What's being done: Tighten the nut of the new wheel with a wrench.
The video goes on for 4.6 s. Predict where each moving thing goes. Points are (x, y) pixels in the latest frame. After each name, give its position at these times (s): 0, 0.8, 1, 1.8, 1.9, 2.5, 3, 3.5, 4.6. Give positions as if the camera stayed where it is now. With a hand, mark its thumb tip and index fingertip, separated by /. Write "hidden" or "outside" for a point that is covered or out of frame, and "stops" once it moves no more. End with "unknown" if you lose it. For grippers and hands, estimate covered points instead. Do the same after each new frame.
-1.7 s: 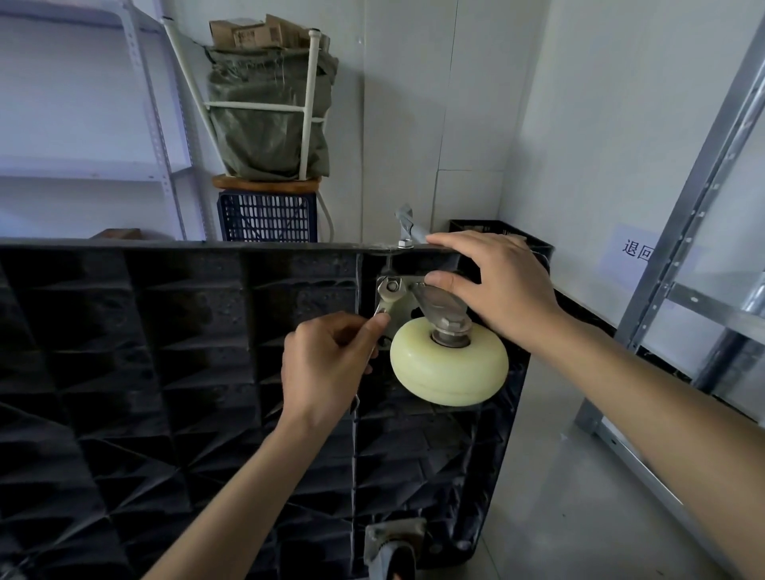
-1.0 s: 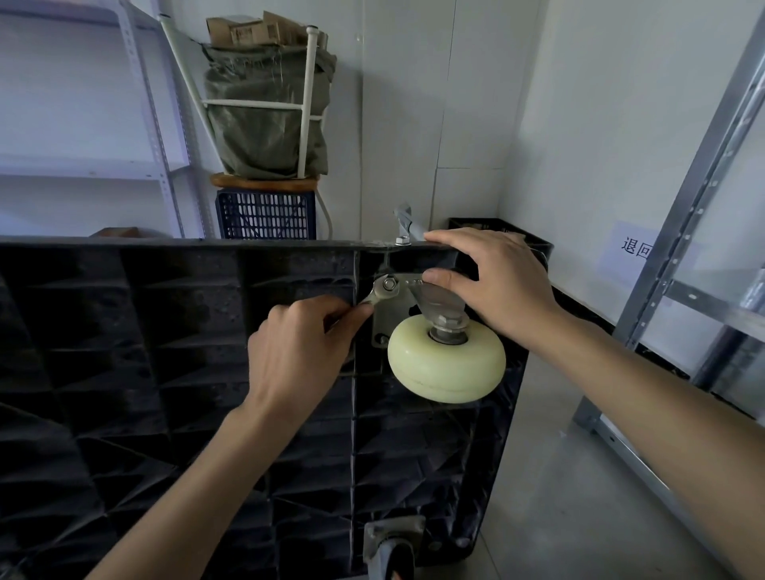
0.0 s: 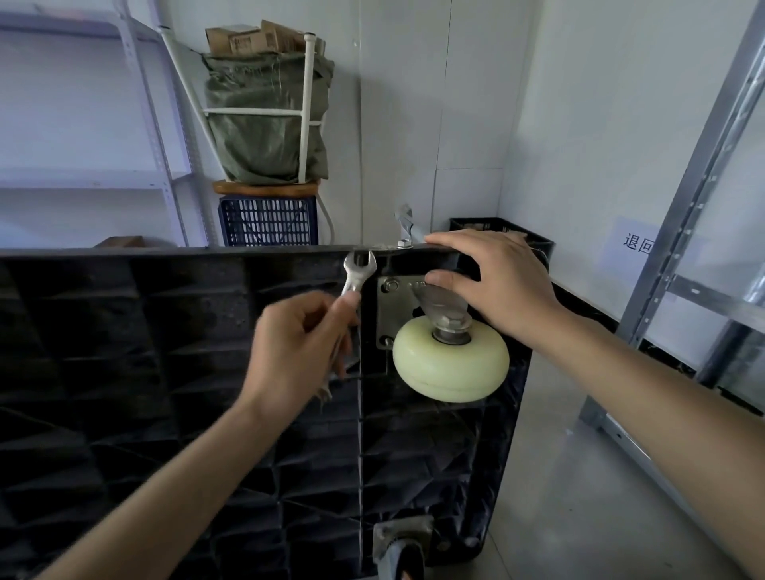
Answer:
silver open-end wrench: (349, 294) (380, 318) (381, 314) (372, 307) (372, 306) (374, 305) (375, 306) (375, 269) (472, 207)
left hand: (351, 293)/(354, 330) (382, 316)/(380, 356) (387, 310)/(384, 352) (378, 305)/(344, 346) (377, 305)/(343, 346) (377, 305)/(343, 354) (374, 306)/(346, 356) (385, 227)/(400, 268) (401, 233)/(374, 210)
right hand: (426, 270)/(427, 234) (425, 272)/(426, 234) (425, 272)/(426, 235) (425, 269)/(425, 233) (425, 269)/(426, 233) (426, 271)/(425, 234) (426, 271)/(426, 235) (453, 252)/(438, 225) (480, 216)/(471, 233)

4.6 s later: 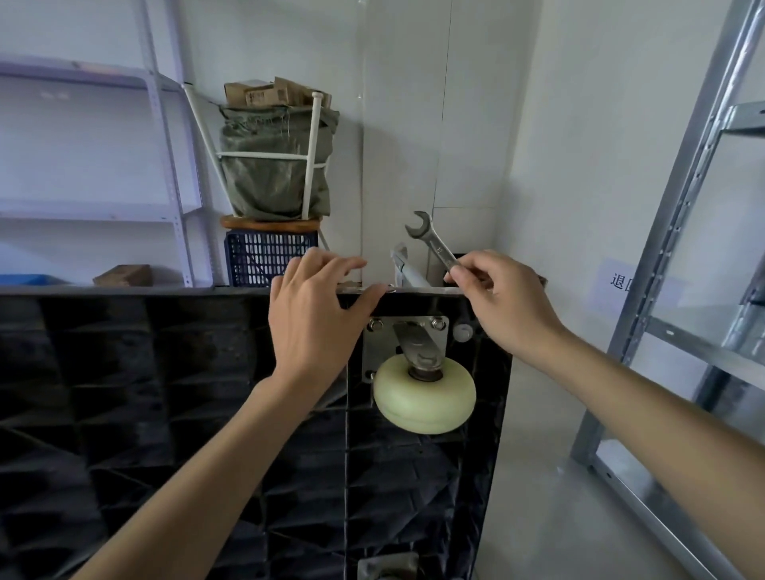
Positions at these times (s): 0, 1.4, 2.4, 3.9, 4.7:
left hand: (383, 280)/(361, 259) (379, 387)/(370, 370) (374, 387)/(367, 368) (378, 390)/(365, 368) (378, 394)/(369, 373)

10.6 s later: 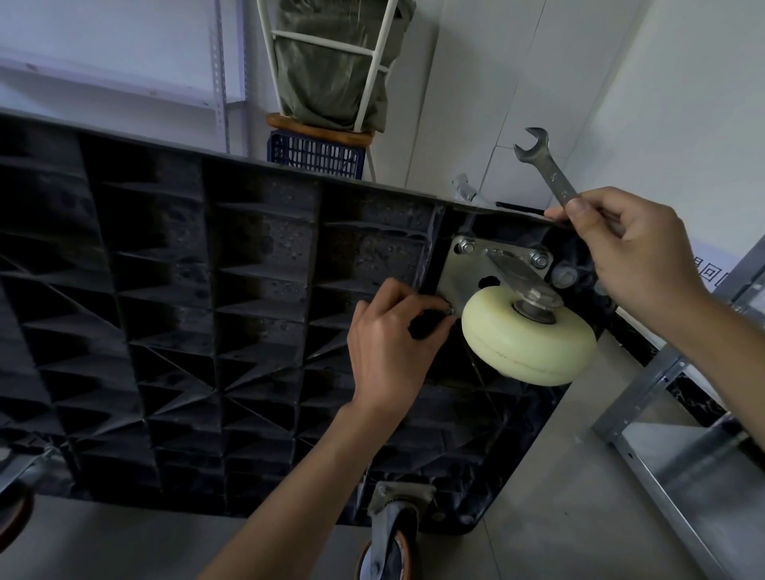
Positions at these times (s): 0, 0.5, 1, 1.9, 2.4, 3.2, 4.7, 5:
silver open-end wrench: (565, 193) (565, 193) (565, 193) (565, 194) (565, 191) (422, 200) (439, 339) (434, 337)
left hand: (453, 317)/(441, 303) (450, 320)/(444, 300) (448, 319)/(448, 304) (443, 323)/(440, 310) (416, 288)/(418, 260) (413, 171)/(421, 188) (435, 343)/(431, 373) (430, 340)/(423, 373)
right hand: (578, 200)/(555, 212) (578, 200)/(556, 211) (578, 203)/(555, 214) (578, 204)/(555, 217) (574, 198)/(554, 208) (497, 192)/(481, 189) (507, 241)/(505, 198) (507, 240)/(502, 199)

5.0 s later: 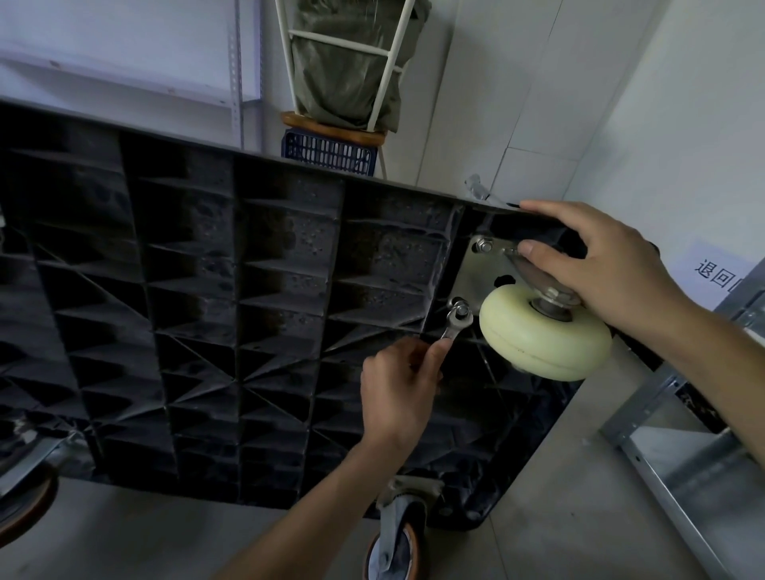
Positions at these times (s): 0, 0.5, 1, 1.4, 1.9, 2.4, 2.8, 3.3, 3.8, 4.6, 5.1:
silver open-end wrench: (449, 334) (437, 320) (429, 326) (448, 333) (453, 335) (438, 323) (436, 317) (438, 311) (435, 314) (436, 332) (431, 325)
left hand: (445, 336)/(437, 368) (432, 319)/(416, 335) (425, 328)/(415, 356) (445, 335)/(442, 360) (450, 338)/(447, 369) (437, 323)/(419, 334) (437, 313)/(409, 332) (440, 298)/(413, 303) (436, 307)/(406, 316) (431, 333)/(416, 362) (426, 324)/(407, 344)

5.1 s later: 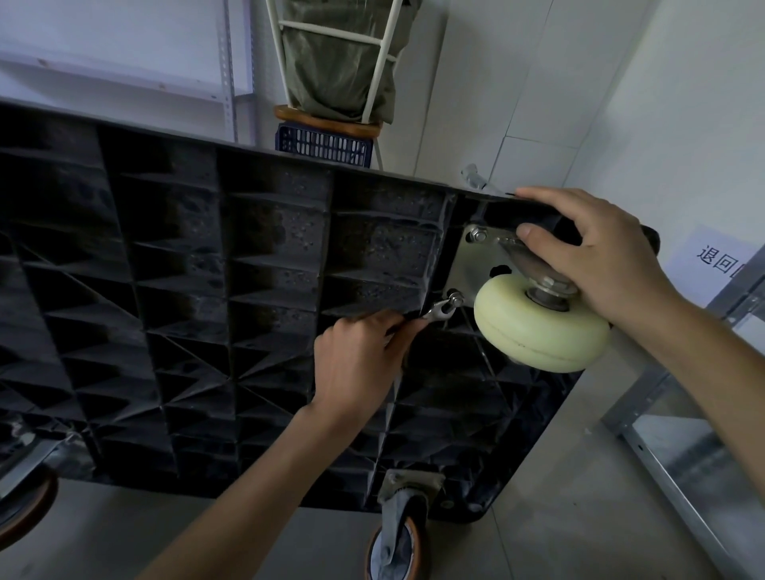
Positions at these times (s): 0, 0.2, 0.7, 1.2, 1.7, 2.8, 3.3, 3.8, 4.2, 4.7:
silver open-end wrench: (426, 318) (424, 316) (426, 301) (431, 291) (427, 301) (434, 298) (431, 315) (437, 321) (439, 319) (436, 313)
left hand: (421, 317)/(402, 338) (424, 314)/(399, 339) (435, 290)/(399, 287) (442, 280)/(413, 260) (434, 294)/(399, 291) (440, 288)/(411, 289) (434, 315)/(402, 331) (437, 321)/(417, 349) (440, 321)/(423, 343) (436, 315)/(416, 329)

